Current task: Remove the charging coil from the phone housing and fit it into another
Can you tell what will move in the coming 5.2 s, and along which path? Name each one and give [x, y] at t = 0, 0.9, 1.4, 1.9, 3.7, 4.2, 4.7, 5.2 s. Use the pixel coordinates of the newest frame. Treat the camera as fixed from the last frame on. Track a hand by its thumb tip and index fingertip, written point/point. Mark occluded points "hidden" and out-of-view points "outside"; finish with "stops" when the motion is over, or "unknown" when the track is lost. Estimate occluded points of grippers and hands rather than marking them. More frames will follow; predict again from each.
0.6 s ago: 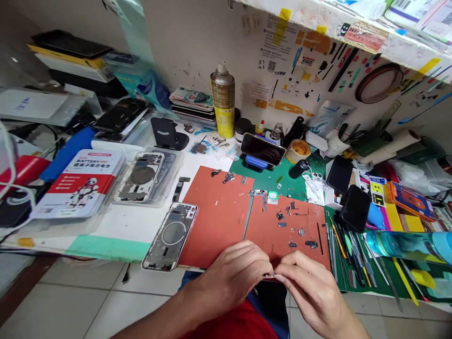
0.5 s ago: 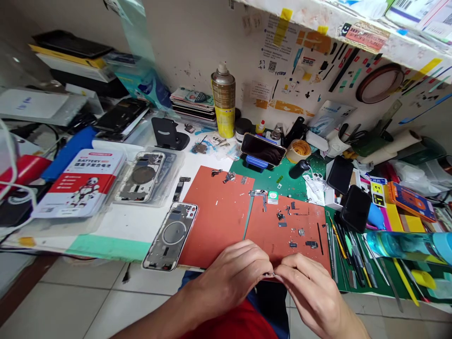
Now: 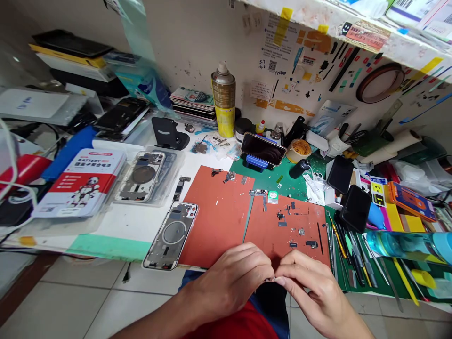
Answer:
black wireless charging coil: [270, 295] [266, 285] [255, 272] [239, 269] hidden [253, 272] [242, 263] [242, 260]
silver phone housing with magnet ring: [171, 236] [171, 236] [171, 236] [171, 236] [229, 263] [239, 257] stops
left hand: [264, 279]/[270, 287] [263, 266]/[270, 270] [260, 245]/[258, 245] [238, 265]/[239, 239] [221, 283]/[229, 249] [228, 269]/[233, 261] [230, 255]/[237, 253] [232, 251]/[238, 253]
right hand: [282, 281]/[273, 285] [280, 267]/[272, 278] [272, 277]/[267, 261] [251, 278]/[257, 251] unknown

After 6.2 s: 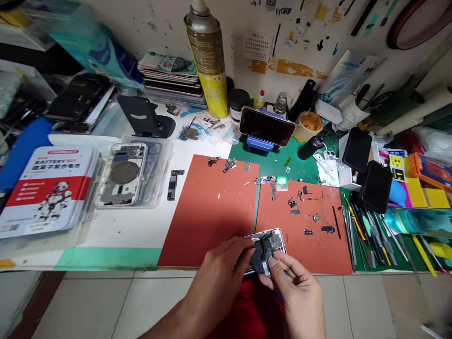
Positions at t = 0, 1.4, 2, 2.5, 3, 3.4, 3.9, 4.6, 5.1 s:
black wireless charging coil: [262, 255] [259, 255] [255, 252] [253, 252] [251, 254] [251, 254] [254, 251] stops
left hand: [250, 247]/[258, 250] [247, 245]/[255, 248] [243, 251]/[249, 252] [241, 250]/[246, 255] [239, 251]/[246, 256] [235, 253]/[245, 256] [236, 250]/[245, 255] [239, 250]/[247, 254] [234, 262]/[250, 254]
right hand: [272, 258]/[272, 254] [271, 254]/[267, 252] [266, 252]/[266, 251] [265, 251]/[267, 251] [260, 252]/[261, 256] [261, 252]/[262, 259] [268, 253]/[269, 262] [267, 248]/[270, 258] [269, 246]/[271, 255]

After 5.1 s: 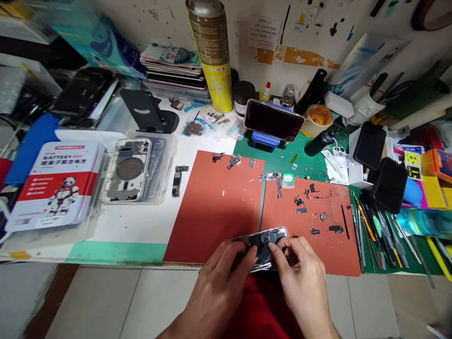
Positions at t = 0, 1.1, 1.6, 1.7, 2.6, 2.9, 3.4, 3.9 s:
black wireless charging coil: [261, 249] [271, 249] [271, 249] [272, 249] hidden hidden hidden hidden
silver phone housing with magnet ring: [258, 250] [269, 249] [269, 249] [268, 249] [259, 247] [258, 246] stops
left hand: [240, 260]/[256, 252] [264, 237]/[273, 237] [262, 236]/[272, 240] [262, 237]/[273, 240] [264, 235]/[276, 232] [265, 234]/[275, 233] [265, 240]/[274, 230] [263, 240]/[273, 229]
right hand: [275, 245]/[277, 254] [291, 237]/[282, 228] [289, 238]/[279, 231] [289, 239]/[278, 232] [293, 236]/[281, 225] [293, 236]/[281, 228] [296, 241]/[281, 232] [300, 247]/[287, 227]

